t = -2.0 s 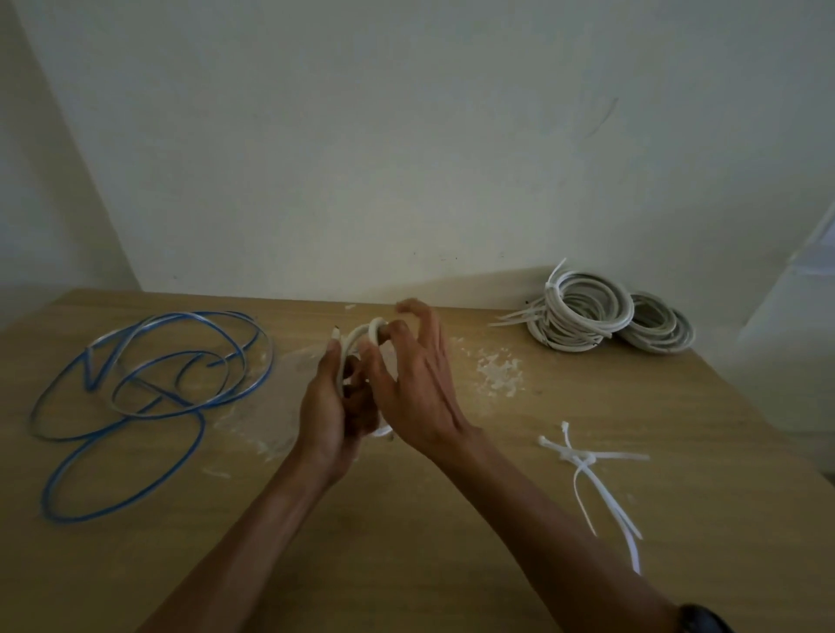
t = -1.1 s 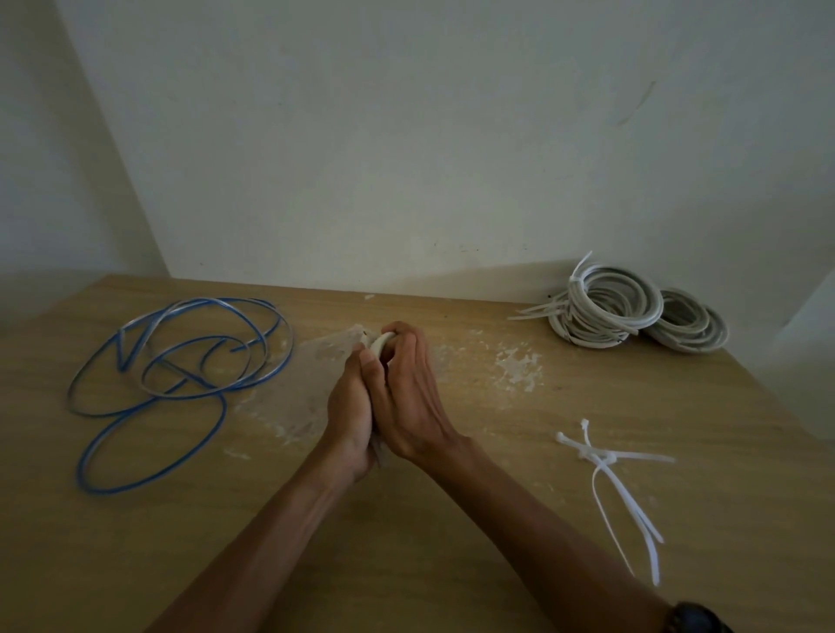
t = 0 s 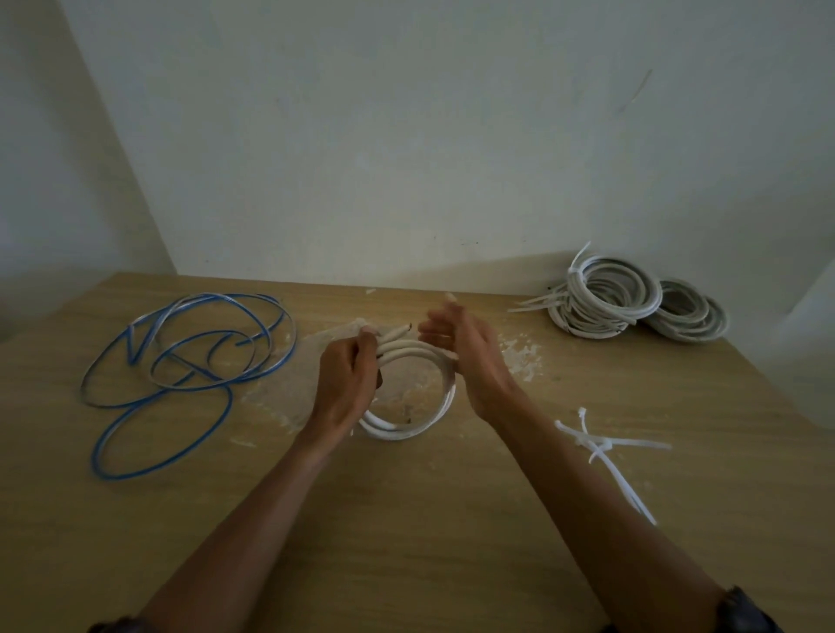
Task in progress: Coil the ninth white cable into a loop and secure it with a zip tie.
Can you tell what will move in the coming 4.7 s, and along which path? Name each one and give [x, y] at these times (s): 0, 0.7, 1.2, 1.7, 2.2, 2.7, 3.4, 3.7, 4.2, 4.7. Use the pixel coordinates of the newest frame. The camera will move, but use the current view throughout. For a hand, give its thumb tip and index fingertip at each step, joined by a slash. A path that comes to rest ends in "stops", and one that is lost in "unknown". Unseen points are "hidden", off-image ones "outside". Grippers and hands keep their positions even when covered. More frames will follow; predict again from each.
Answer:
white cable: [406, 388] [411, 386] [416, 387] [419, 382] [438, 385] [407, 366] [409, 363] [404, 363] [406, 375] [409, 364]
white zip tie: [631, 442] [631, 442] [631, 442] [631, 442] [596, 419] [455, 319] [397, 345] [386, 328] [393, 319] [410, 319]
left hand: [369, 327]/[384, 373] [375, 327]/[393, 374] [397, 327]/[412, 384] [380, 334]/[394, 366] [393, 356]/[400, 375] [361, 355]/[367, 368] [364, 341]/[395, 356] [354, 327]/[396, 339] [397, 322]/[414, 337] [403, 321]/[411, 308]
right hand: [448, 302]/[429, 319] [416, 330]/[402, 352] [437, 333]/[434, 356] [447, 311]/[463, 353] [547, 422]/[553, 414] [458, 313]/[459, 308] [408, 361]/[413, 350] [412, 367]/[414, 355] [414, 339]/[417, 309] [429, 325]/[429, 314]

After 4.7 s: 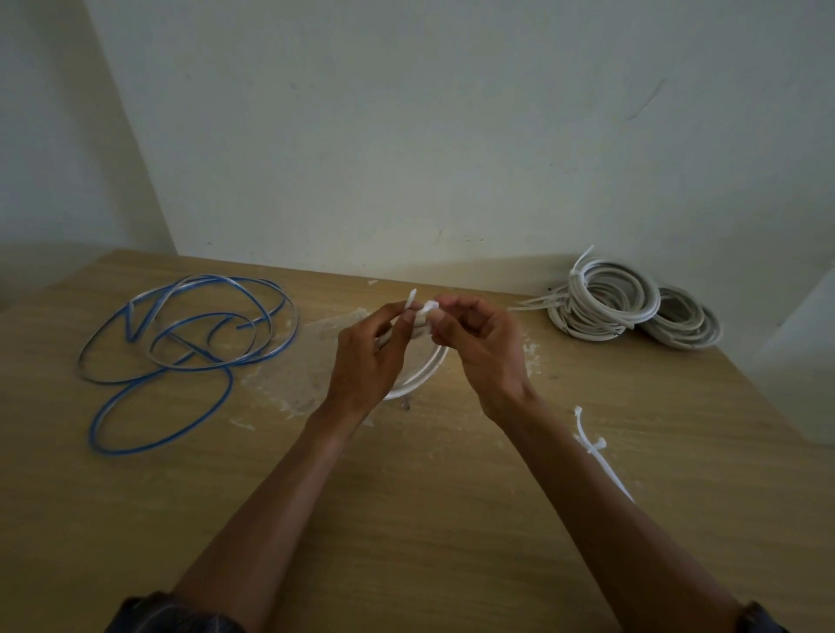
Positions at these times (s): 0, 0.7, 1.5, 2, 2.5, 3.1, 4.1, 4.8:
white cable: [414, 355] [419, 357] [427, 354] [415, 367] [420, 370] [422, 368] [421, 373] [451, 396]
white zip tie: [417, 311] [428, 316] [434, 322] [413, 329] [429, 328] [426, 333] [416, 330] [456, 331]
left hand: [410, 312]/[418, 300] [420, 318]/[427, 306] [428, 325]/[434, 311] [416, 327]/[427, 321] [419, 330]/[430, 321] [415, 330]/[426, 318] [393, 317]/[408, 329] [435, 333]/[437, 355]
right hand: [436, 317]/[436, 307] [439, 318]/[439, 310] [442, 315]/[437, 313] [423, 330]/[422, 322] [442, 318]/[441, 314] [436, 322]/[432, 322] [432, 323]/[432, 321] [463, 290]/[467, 293]

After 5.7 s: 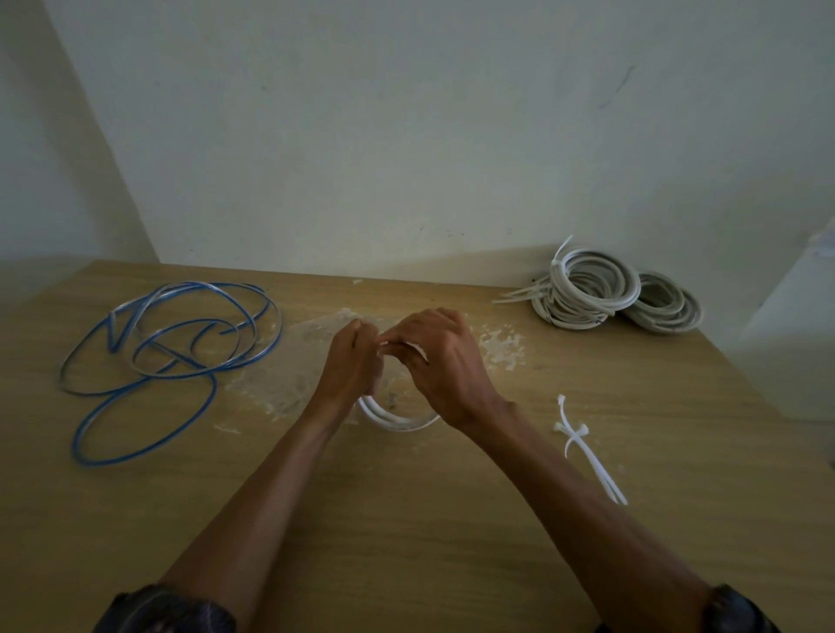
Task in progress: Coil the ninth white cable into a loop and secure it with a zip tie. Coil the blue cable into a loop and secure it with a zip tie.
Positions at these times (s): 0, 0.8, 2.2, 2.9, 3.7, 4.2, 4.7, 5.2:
white cable: [398, 389] [423, 389] [636, 281] [658, 276] stops
white zip tie: [384, 342] [405, 306] [563, 267] [625, 246] stops
blue cable: [192, 330] [192, 330] [192, 330] [192, 330] [192, 330] [192, 330] [421, 313] [380, 298]
left hand: [375, 326]/[377, 351] [411, 324]/[416, 353] [579, 274]/[590, 285] [551, 344]/[548, 321] [401, 374]/[406, 357] [364, 366]/[372, 348] [398, 345]/[386, 356] [329, 311]/[341, 343]
right hand: [387, 346]/[380, 340] [428, 304]/[424, 307] [674, 285]/[681, 292] [694, 290]/[713, 304] [419, 348]/[421, 349] [393, 343]/[395, 357] [505, 281]/[493, 287] [441, 298]/[422, 343]

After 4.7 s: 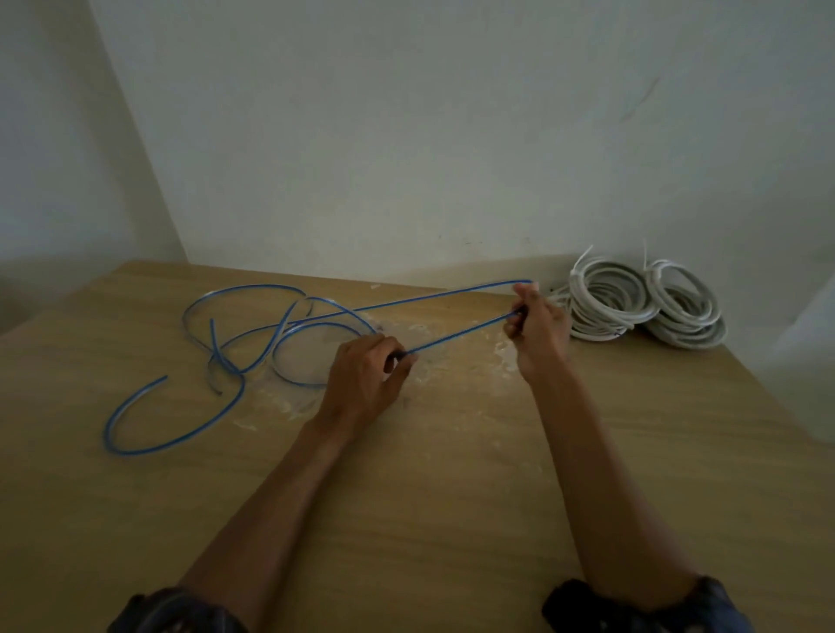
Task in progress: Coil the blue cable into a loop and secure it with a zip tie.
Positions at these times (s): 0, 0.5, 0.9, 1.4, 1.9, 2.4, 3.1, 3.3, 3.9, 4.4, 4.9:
blue cable: [437, 320] [397, 303] [433, 319] [420, 353] [426, 332] [408, 313] [399, 325] [378, 356] [388, 351] [405, 355] [400, 347]
left hand: [414, 350]/[401, 361] [348, 315]/[358, 346] [374, 338]/[374, 329] [403, 341]/[399, 368] [268, 318]/[272, 334] [260, 317]/[270, 328] [334, 323]/[347, 336] [340, 323]/[365, 322] [346, 322]/[350, 340] [362, 333]/[362, 353] [353, 328]/[359, 349]
right hand: [521, 290]/[510, 295] [458, 305]/[437, 349] [489, 288]/[471, 300] [453, 348]/[442, 366] [507, 324]/[507, 321] [522, 310]/[512, 313] [447, 296]/[433, 303] [433, 395]/[402, 394] [442, 340]/[457, 353] [488, 320]/[475, 315] [471, 298]/[456, 295]

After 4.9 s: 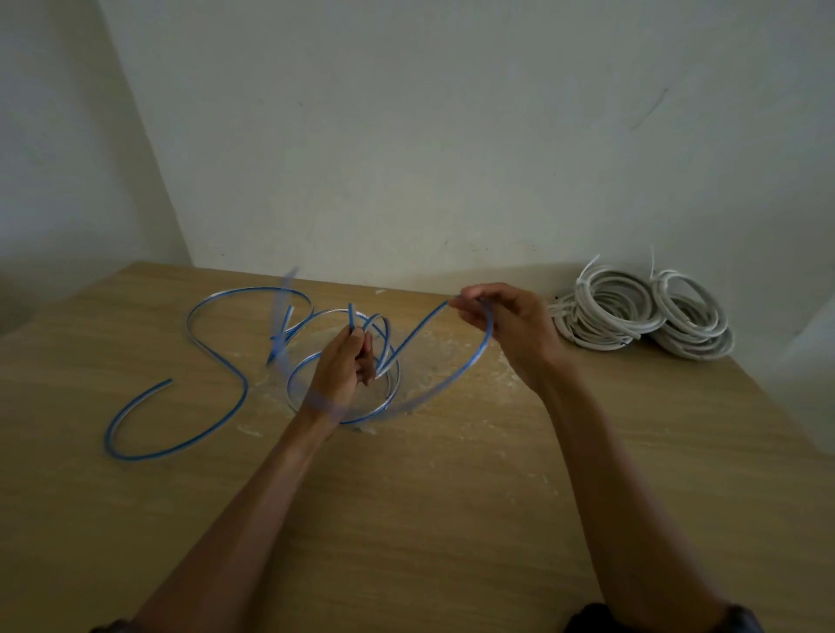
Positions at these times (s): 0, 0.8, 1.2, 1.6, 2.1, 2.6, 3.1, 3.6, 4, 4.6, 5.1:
blue cable: [404, 352] [402, 380] [394, 375] [402, 376] [348, 347] [370, 337] [391, 339] [406, 371] [400, 390] [497, 385] [497, 408]
white zip tie: [580, 469] [580, 469] [580, 469] [580, 469] [580, 469] [580, 469] [580, 469] [580, 469] [580, 469] [593, 478] [598, 482]
left hand: [360, 334]/[365, 355] [380, 328]/[376, 353] [360, 315]/[384, 359] [386, 332]/[403, 349] [303, 313]/[311, 336] [325, 310]/[332, 334] [352, 315]/[361, 343] [390, 331]/[394, 358] [375, 336]/[396, 366] [464, 347]/[478, 379] [461, 366]/[465, 376]
right hand: [478, 306]/[464, 303] [426, 314]/[425, 309] [412, 327]/[404, 317] [418, 325]/[399, 320] [394, 410]/[387, 412] [419, 316]/[438, 343] [451, 321]/[522, 262] [433, 338]/[391, 315] [388, 323]/[382, 329] [507, 334]/[519, 351] [566, 426]/[608, 442]

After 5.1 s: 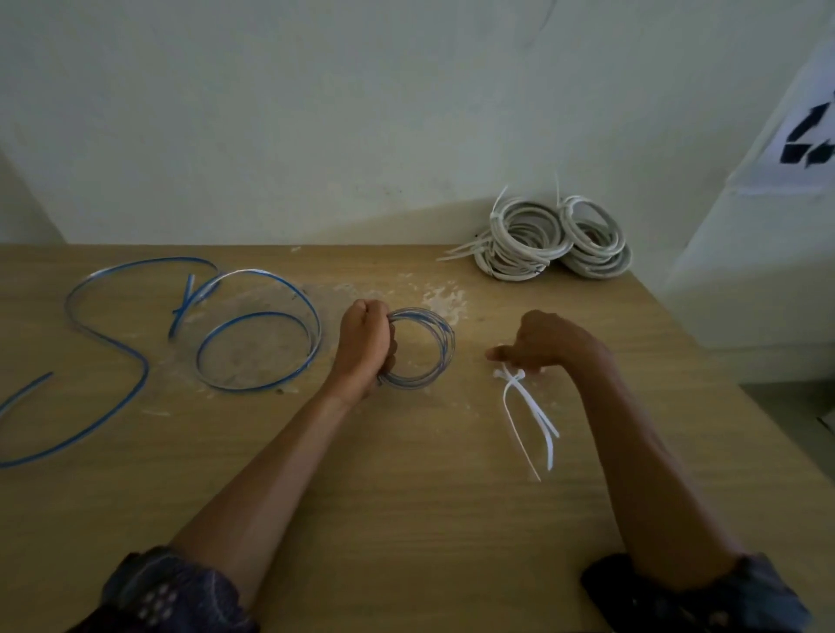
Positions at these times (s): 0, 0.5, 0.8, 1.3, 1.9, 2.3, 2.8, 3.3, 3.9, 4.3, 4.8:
blue cable: [416, 347] [377, 332] [345, 326] [338, 321] [370, 335] [362, 326] [381, 348] [375, 327] [378, 332] [356, 324] [391, 325]
white zip tie: [505, 398] [433, 269] [312, 286] [299, 308] [311, 292] [342, 311] [342, 315] [332, 306] [337, 295] [313, 294] [371, 289]
left hand: [378, 312]/[380, 321] [331, 309]/[338, 318] [312, 328]/[303, 325] [303, 325]/[297, 325] [348, 291]/[358, 302] [332, 294]/[334, 302] [372, 313]/[365, 334] [341, 300]/[344, 313] [352, 301]/[355, 320] [327, 277]/[352, 288] [385, 295]/[393, 291]
right hand: [486, 355]/[524, 364] [461, 232]/[463, 246] [382, 284]/[386, 276] [366, 323]/[374, 314] [380, 324]/[376, 298] [373, 321]/[394, 329] [375, 327]/[388, 330] [377, 329]/[382, 320] [388, 320]/[396, 317] [385, 314]/[394, 310] [408, 290]/[425, 265]

